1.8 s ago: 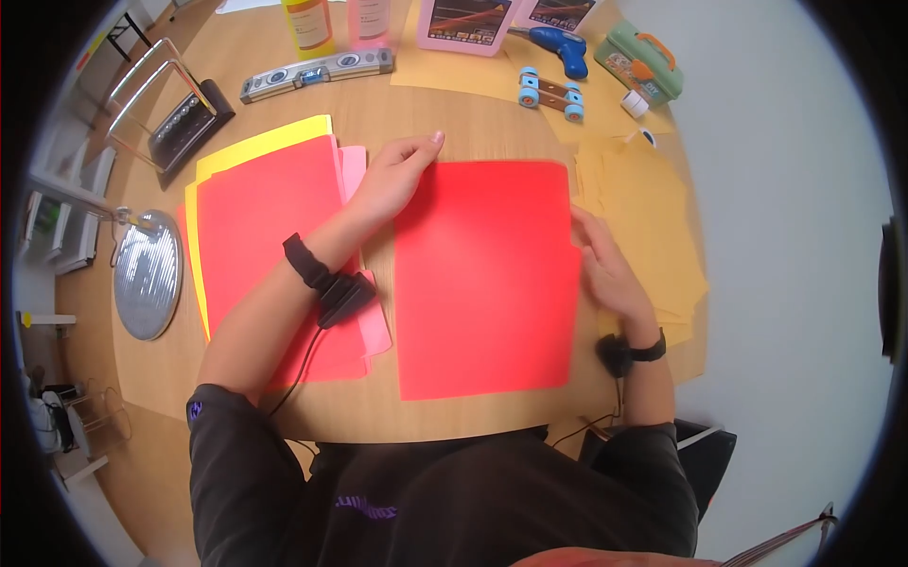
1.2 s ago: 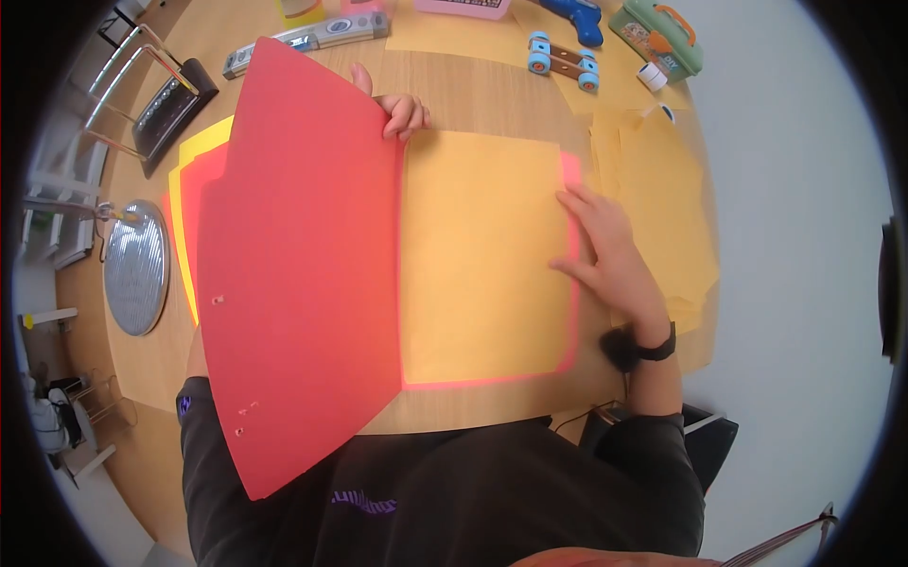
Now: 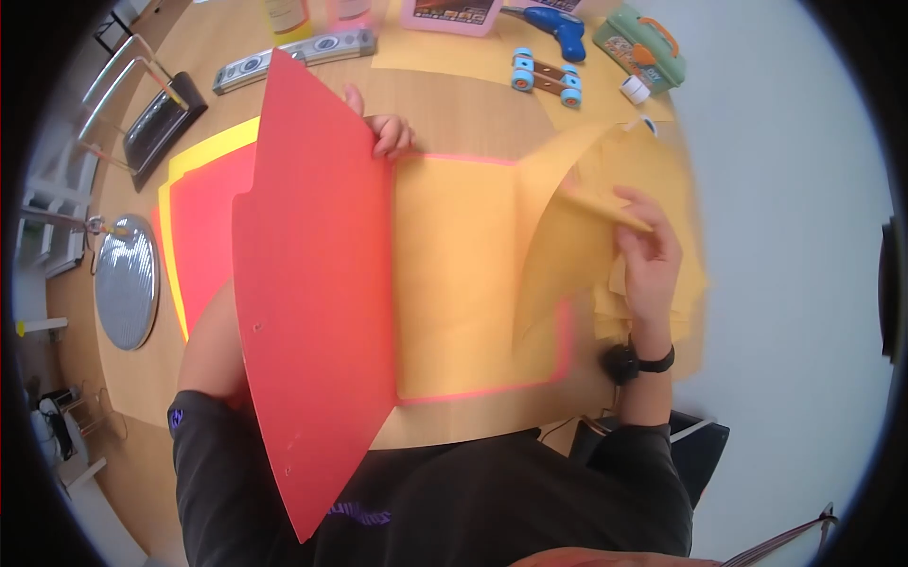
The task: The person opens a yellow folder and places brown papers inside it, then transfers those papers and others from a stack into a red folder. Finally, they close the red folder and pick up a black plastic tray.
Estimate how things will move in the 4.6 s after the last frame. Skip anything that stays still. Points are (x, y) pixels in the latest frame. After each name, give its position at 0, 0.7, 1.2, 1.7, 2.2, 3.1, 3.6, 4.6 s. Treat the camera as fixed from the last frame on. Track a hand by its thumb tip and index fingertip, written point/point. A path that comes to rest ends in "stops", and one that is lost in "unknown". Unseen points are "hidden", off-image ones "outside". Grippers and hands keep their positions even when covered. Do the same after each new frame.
brown paper sheet: (575, 220) (641, 213) (649, 221) (649, 221) hidden hidden hidden hidden
brown paper sheet: (468, 276) (468, 276) (468, 276) (487, 277) (607, 216) (647, 223) (647, 223) hidden
brown paper sheet: hidden hidden hidden hidden (476, 291) (476, 291) (477, 289) (647, 223)
left hand: (341, 85)/(377, 156) (346, 87)/(377, 155) (352, 85)/(380, 156) (353, 87)/(379, 156) (355, 84)/(379, 155) (356, 84)/(379, 156) (361, 82)/(380, 154) (366, 87)/(377, 156)
right hand: (611, 235)/(609, 218) (681, 242)/(683, 208) (544, 259)/(560, 206) (547, 263)/(551, 224) (676, 212)/(678, 183) (636, 226)/(653, 189) (530, 278)/(534, 230) (687, 247)/(677, 221)

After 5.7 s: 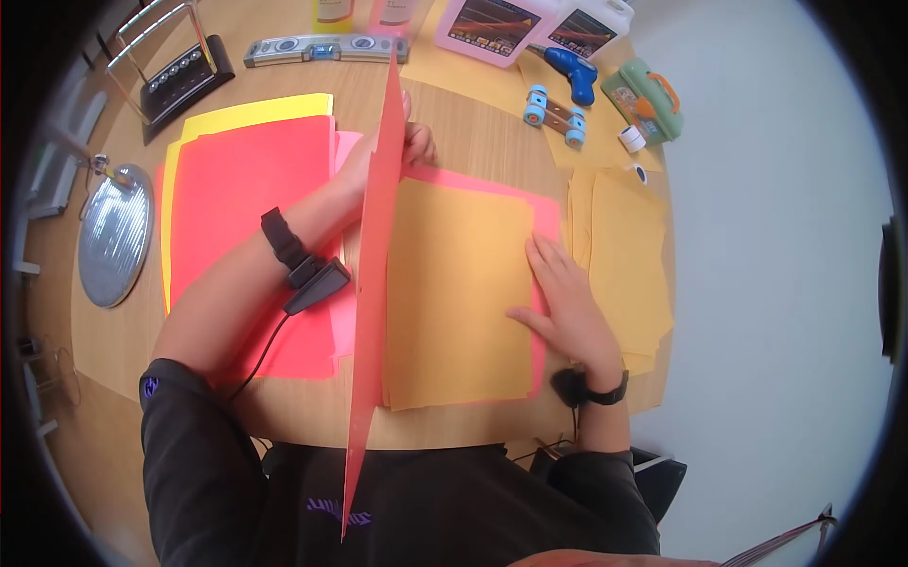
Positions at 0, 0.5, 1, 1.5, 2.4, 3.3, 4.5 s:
brown paper sheet: (460, 295) (467, 299) (590, 246) (621, 258) (645, 283) stops
right hand: (512, 311)/(535, 242) (526, 288)/(524, 269) (648, 248)/(648, 237) (660, 271)/(655, 265) (501, 301)/(505, 256) (752, 561)/(747, 552) (570, 117)/(612, 173)

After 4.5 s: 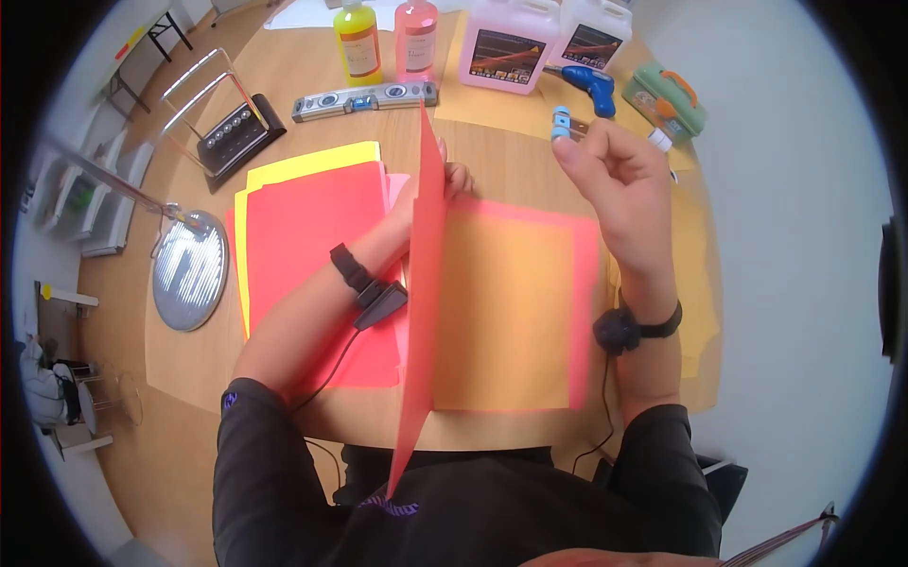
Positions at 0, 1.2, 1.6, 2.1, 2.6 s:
red folder: (430, 301) (431, 302) (425, 302) (436, 306) (452, 303)
brown paper sheet: (504, 312) (504, 312) (504, 312) (512, 318) (633, 254)
right hand: (557, 145)/(605, 184) (552, 276)/(563, 254) (551, 264)/(562, 245) (543, 273)/(550, 247) (686, 251)/(704, 215)

